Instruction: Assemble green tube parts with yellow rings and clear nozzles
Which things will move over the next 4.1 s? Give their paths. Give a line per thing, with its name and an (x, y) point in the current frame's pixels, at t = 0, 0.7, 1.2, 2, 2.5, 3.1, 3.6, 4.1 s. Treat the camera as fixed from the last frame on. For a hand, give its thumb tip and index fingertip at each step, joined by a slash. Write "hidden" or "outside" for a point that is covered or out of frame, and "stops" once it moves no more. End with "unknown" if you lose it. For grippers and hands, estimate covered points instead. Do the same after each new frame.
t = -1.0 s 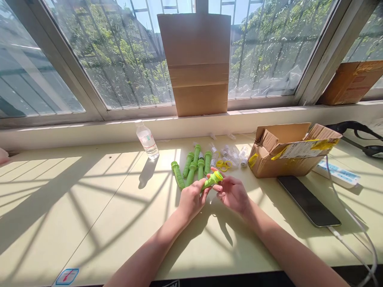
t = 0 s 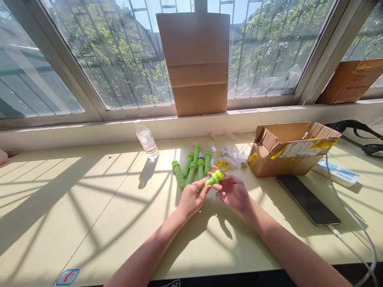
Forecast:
left hand: (210, 186)/(214, 181) (203, 187)/(207, 178) (208, 187)/(208, 191) (208, 186)/(205, 184) (208, 186)/(206, 187) (208, 188)/(203, 187) (209, 188)/(204, 191) (207, 184)/(208, 186)
right hand: (223, 179)/(214, 165) (221, 179)/(215, 165) (219, 179)/(214, 173) (220, 178)/(215, 170) (220, 179)/(217, 173) (220, 178)/(213, 170) (219, 177)/(214, 172) (219, 177)/(216, 172)

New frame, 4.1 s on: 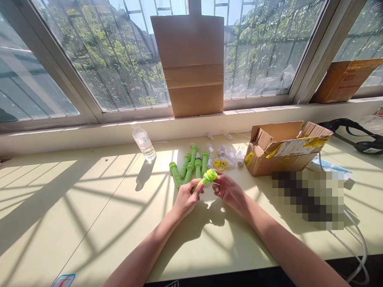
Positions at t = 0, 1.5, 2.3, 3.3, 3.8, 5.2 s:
left hand: (204, 184)/(205, 187) (206, 186)/(204, 189) (209, 185)/(202, 200) (204, 185)/(204, 187) (206, 183)/(202, 198) (209, 186)/(203, 190)

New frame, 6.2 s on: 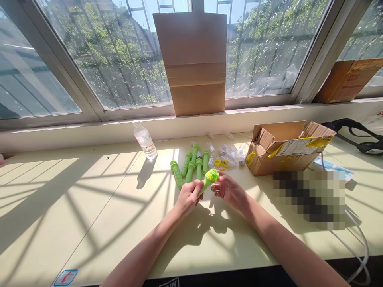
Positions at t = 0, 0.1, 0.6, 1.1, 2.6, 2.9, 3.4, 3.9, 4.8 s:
green tube with yellow ring: (207, 182) (207, 183) (206, 181) (207, 181) (206, 182) (207, 183) (207, 180) (207, 182) (204, 190)
left hand: (205, 181)/(201, 197) (205, 180)/(202, 197) (211, 186)/(205, 189) (207, 181)/(203, 197) (210, 183)/(206, 194) (214, 192)/(200, 188) (207, 182)/(205, 195) (214, 189)/(206, 189) (208, 183)/(214, 197)

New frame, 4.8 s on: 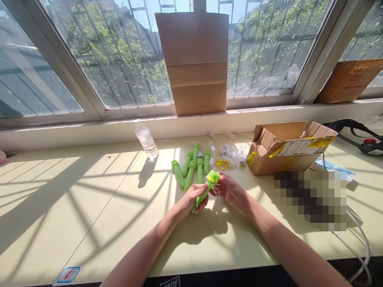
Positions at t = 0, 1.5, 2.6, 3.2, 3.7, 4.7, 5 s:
green tube with yellow ring: (206, 190) (225, 192) (229, 186) (232, 183) (231, 185) (227, 190) (227, 191)
left hand: (209, 183)/(215, 196) (212, 188)/(210, 195) (221, 168)/(221, 165) (228, 166)/(228, 160) (226, 166)/(229, 161) (223, 159)/(220, 153) (226, 164)/(222, 159)
right hand: (216, 177)/(214, 178) (224, 169)/(220, 174) (229, 165)/(227, 169) (236, 163)/(232, 169) unknown

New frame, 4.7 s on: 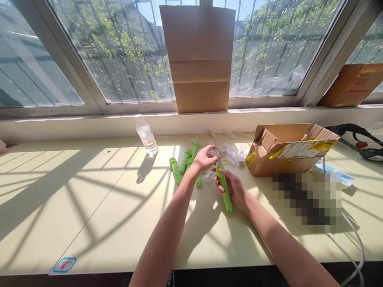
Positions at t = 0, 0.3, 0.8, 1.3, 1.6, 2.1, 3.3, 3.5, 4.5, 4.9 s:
green tube with yellow ring: (225, 190) (225, 191) (227, 194) (231, 186) (230, 187) (232, 184) (228, 196) (228, 196) (222, 188) (224, 190)
clear plastic nozzle: (209, 176) (209, 176) (209, 176) (216, 173) (212, 160) hidden (213, 167) (213, 168) (209, 163) (212, 164)
left hand: (222, 158)/(219, 152) (225, 164)/(221, 158) (226, 163)/(225, 161) (218, 174)/(215, 171) (212, 165)/(212, 163) unknown
right hand: (220, 170)/(214, 171) (219, 170)/(215, 172) (219, 169)/(220, 179) (231, 159)/(227, 165) (228, 160)/(225, 167) (233, 160)/(233, 165) (212, 178)/(214, 179) (214, 170)/(214, 180) (213, 172)/(212, 173) (210, 178)/(214, 175)

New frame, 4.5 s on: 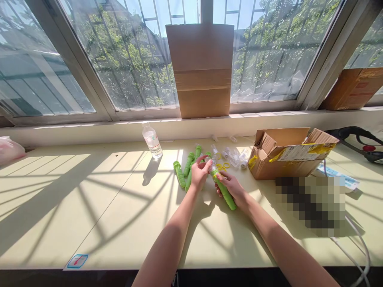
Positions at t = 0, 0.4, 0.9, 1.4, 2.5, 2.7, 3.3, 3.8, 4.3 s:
green tube with yellow ring: (224, 191) (226, 192) (223, 190) (222, 189) (219, 184) (219, 185) (218, 183) (217, 180) (212, 183)
clear plastic nozzle: (211, 166) (213, 167) (210, 165) (208, 164) (204, 163) (204, 163) (203, 163) (203, 164) (198, 172)
left hand: (214, 160)/(210, 157) (214, 160)/(211, 157) (212, 159)/(209, 157) (211, 159)/(207, 156) (205, 157)/(202, 155) (205, 157)/(202, 155) (204, 157)/(200, 155) (204, 158)/(201, 156) (191, 151)/(194, 165)
right hand: (215, 174)/(215, 175) (212, 180)/(216, 177) (211, 184)/(215, 180) (210, 184)/(215, 183) (211, 181)/(214, 181) (211, 181)/(216, 184) (210, 181)/(214, 182) (213, 180)/(213, 181) (212, 186)/(211, 188)

